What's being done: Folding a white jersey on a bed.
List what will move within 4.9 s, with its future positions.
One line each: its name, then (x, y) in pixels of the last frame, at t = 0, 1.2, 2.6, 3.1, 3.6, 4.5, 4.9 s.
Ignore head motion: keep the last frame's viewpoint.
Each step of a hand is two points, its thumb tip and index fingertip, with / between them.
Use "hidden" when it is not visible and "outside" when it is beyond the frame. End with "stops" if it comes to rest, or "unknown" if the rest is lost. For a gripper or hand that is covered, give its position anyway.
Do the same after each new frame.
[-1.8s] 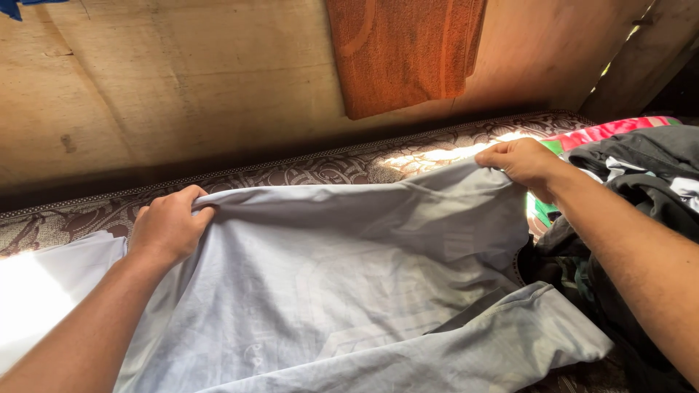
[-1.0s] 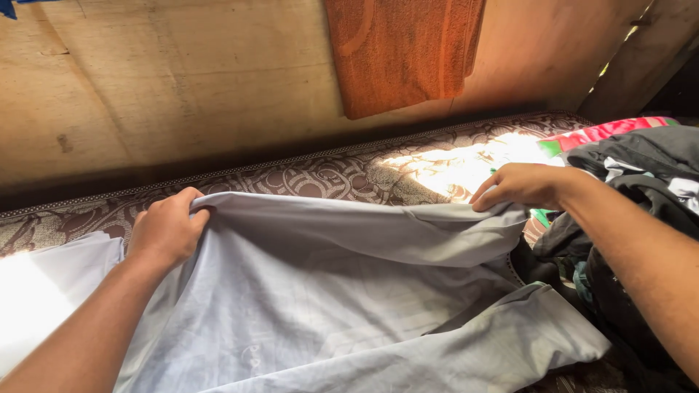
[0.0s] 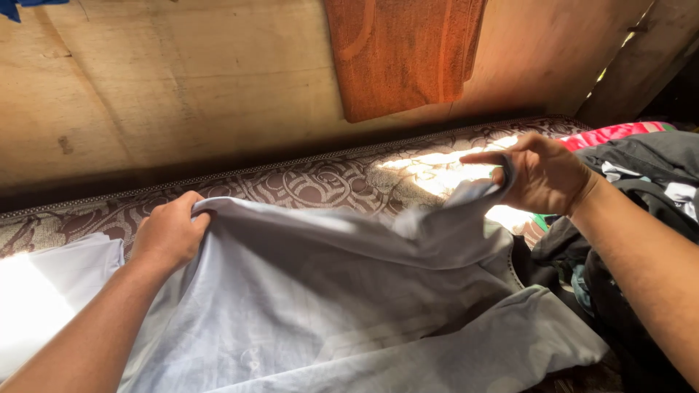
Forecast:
white jersey with dark trim: (344, 300) (328, 315) (334, 302) (334, 295) (334, 289) (295, 293) (297, 294)
left hand: (204, 214)/(202, 208) (350, 266)/(350, 254) (337, 223)/(333, 210) (336, 208)/(331, 206) (322, 198)/(317, 178) (143, 212)/(122, 212) (139, 221)/(119, 202)
right hand: (506, 142)/(465, 155) (452, 234)/(480, 236) (461, 188)/(448, 193) (442, 218)/(439, 218) (451, 202)/(458, 193) (376, 230)/(377, 205) (375, 229)/(376, 201)

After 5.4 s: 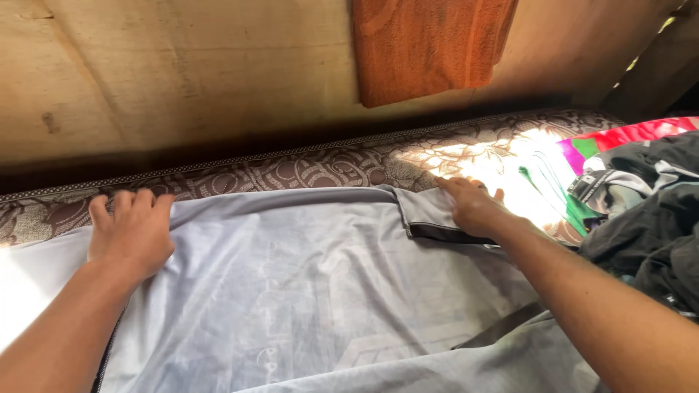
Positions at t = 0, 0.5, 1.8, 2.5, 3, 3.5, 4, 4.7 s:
white jersey with dark trim: (328, 295) (333, 298) (367, 357) (356, 359) (358, 356) (353, 356) (430, 355) (467, 343)
left hand: (154, 233)/(167, 202) (135, 216)/(139, 210) (125, 371)/(125, 368) (159, 348)/(89, 352) (144, 348)/(112, 372) (143, 320)/(112, 323) (335, 285)/(309, 274) (422, 324)/(413, 276)
right hand: (456, 209)/(437, 178) (475, 182)/(468, 177) (557, 290)/(543, 288) (471, 293)/(472, 253) (458, 314)/(462, 268) (450, 300)/(463, 259) (380, 285)/(361, 275) (405, 303)/(390, 305)

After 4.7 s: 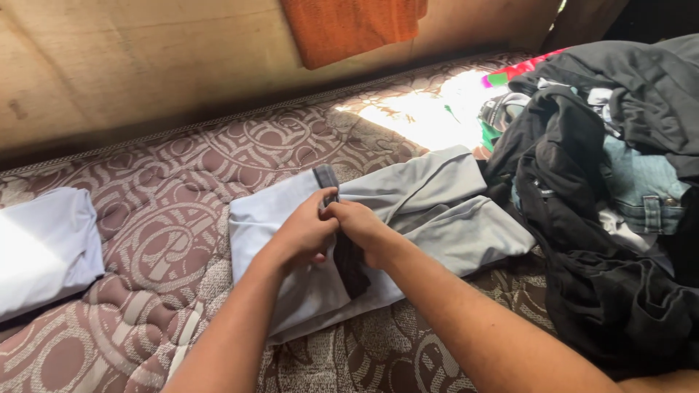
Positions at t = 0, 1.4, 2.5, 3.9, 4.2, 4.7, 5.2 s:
white jersey with dark trim: (377, 235) (384, 235) (302, 266) (330, 266) (335, 274) (340, 270) (327, 269)
left hand: (336, 220)/(334, 190) (303, 184)/(291, 198) (191, 239)/(192, 243) (264, 233)/(240, 224) (269, 272)/(252, 276) (286, 217)/(277, 221) (276, 210)/(265, 208)
right hand: (325, 209)/(316, 214) (437, 170)/(451, 158) (342, 202)/(357, 188) (398, 237)/(412, 216) (393, 209)/(392, 203) (370, 200)/(389, 162) (369, 200)/(392, 164)

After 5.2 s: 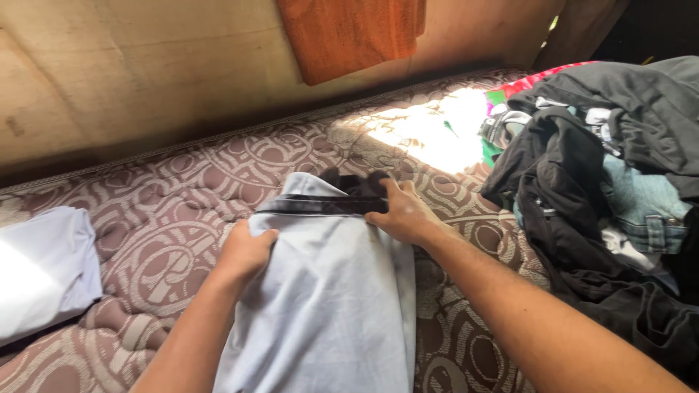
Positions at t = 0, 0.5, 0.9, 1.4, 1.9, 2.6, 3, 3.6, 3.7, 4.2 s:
white jersey with dark trim: (325, 289) (277, 292) (280, 289) (308, 285) (312, 271) (319, 268) (313, 268) (313, 266) (313, 259) (313, 273)
left hand: (275, 230)/(264, 228) (197, 252)/(184, 254) (215, 248)/(191, 250) (233, 228)/(228, 228) (230, 187)/(246, 189) (248, 205)/(234, 197) (240, 198)/(236, 187) (234, 203)/(224, 191) (232, 192)/(221, 180) (243, 233)/(228, 228)
right hand: (368, 219)/(389, 183) (316, 233)/(342, 200) (325, 251)/(344, 248) (352, 223)/(372, 210) (358, 211)/(367, 208) (332, 211)/(341, 205) (349, 190)/(352, 190) (359, 189)/(351, 173) (360, 182)/(349, 164) (354, 215)/(372, 202)

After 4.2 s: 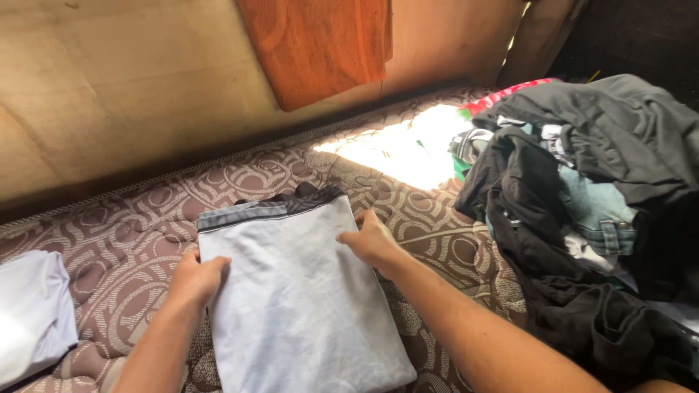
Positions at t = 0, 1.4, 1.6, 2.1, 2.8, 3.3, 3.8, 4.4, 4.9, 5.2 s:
white jersey with dark trim: (300, 295) (301, 299) (301, 298) (297, 299) (299, 292) (287, 256) (281, 246) (284, 240) stops
left hand: (228, 259)/(213, 255) (226, 298)/(220, 294) (227, 297)/(223, 294) (224, 294)/(224, 292) (227, 256)/(219, 260) (219, 209)/(219, 209) (218, 218)/(203, 214) (220, 299)/(219, 295) (215, 264)/(225, 263) (218, 267)/(220, 280)
right hand: (338, 234)/(356, 219) (359, 280)/(366, 276) (358, 278)/(366, 277) (356, 275)/(360, 278) (342, 229)/(359, 224) (326, 190)/(327, 190) (318, 190)/(335, 173) (342, 256)/(356, 251) (348, 224)/(350, 229) (347, 224)/(351, 233)

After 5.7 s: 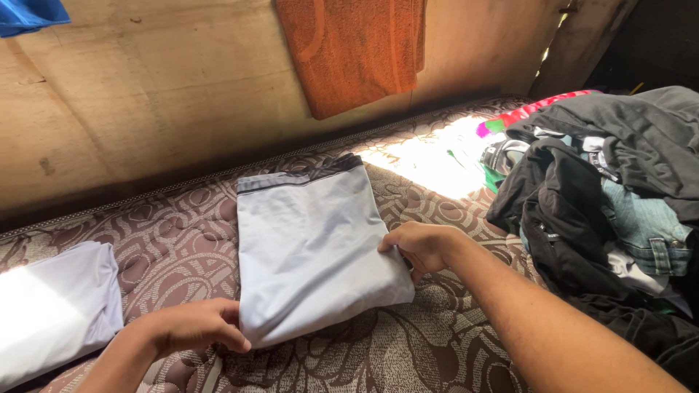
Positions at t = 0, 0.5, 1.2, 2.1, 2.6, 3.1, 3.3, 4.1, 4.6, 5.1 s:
white jersey with dark trim: (315, 251) (317, 254) (312, 242) (309, 231) (299, 237) (305, 246) (311, 258) (307, 258) (305, 261) (313, 264)
left hand: (247, 344)/(260, 330) (250, 329)/(230, 345) (245, 254)/(245, 270) (234, 236)/(244, 239) (206, 227)/(222, 237) (201, 210)/(222, 212) (236, 232)/(231, 238) (231, 240)/(223, 233) (310, 264)/(298, 234) (291, 279)/(278, 244)
right hand: (381, 245)/(386, 254) (385, 257)/(394, 262) (300, 260)/(316, 227) (330, 274)/(329, 253) (370, 237)/(361, 236) (368, 183)/(364, 195) (359, 210)/(388, 204) (367, 217)/(372, 214) (325, 255)/(326, 221) (348, 257)/(357, 227)

